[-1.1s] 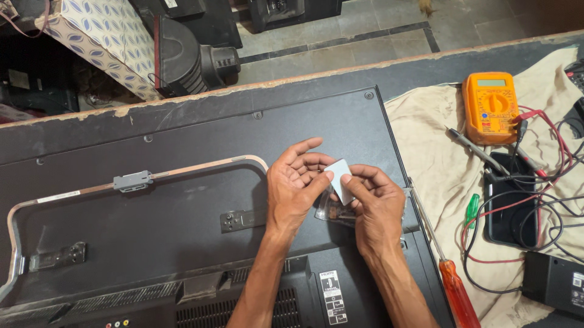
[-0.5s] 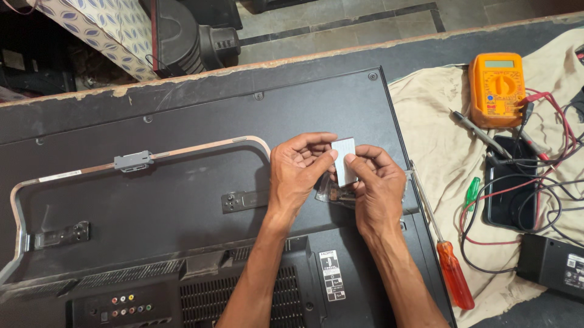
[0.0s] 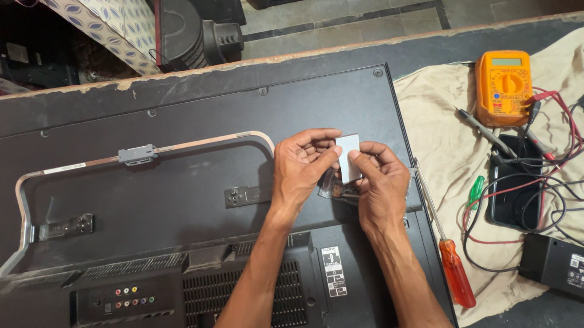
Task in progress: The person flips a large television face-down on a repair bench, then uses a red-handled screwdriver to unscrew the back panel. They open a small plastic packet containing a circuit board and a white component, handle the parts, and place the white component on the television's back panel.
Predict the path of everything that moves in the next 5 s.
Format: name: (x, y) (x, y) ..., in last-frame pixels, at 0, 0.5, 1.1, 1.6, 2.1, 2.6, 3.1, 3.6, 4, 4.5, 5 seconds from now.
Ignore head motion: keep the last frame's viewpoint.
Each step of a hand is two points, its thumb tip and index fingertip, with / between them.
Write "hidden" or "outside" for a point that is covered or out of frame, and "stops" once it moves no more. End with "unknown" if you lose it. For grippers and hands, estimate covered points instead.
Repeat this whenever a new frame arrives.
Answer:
white rectangular component: (349, 159) (349, 159) (351, 161) (350, 160) (348, 161) (337, 169) (328, 177) (331, 178) (330, 179) (331, 177) (353, 194)
left hand: (339, 149)/(340, 132) (339, 150)/(339, 132) (341, 152)/(341, 135) (341, 152)/(341, 134) (339, 150)/(338, 132) (329, 158)/(328, 138) (325, 168)/(316, 137) (328, 168)/(324, 147) (325, 171)/(320, 148) (327, 169)/(321, 145) (323, 163)/(317, 137)
right hand: (354, 153)/(356, 146) (354, 153)/(355, 147) (358, 150)/(354, 148) (361, 147)/(356, 145) (359, 151)/(356, 144) (347, 162)/(351, 145) (347, 176)/(352, 157) (335, 177)/(341, 154) (335, 179)/(342, 154) (335, 177)/(341, 154) (357, 194)/(361, 173)

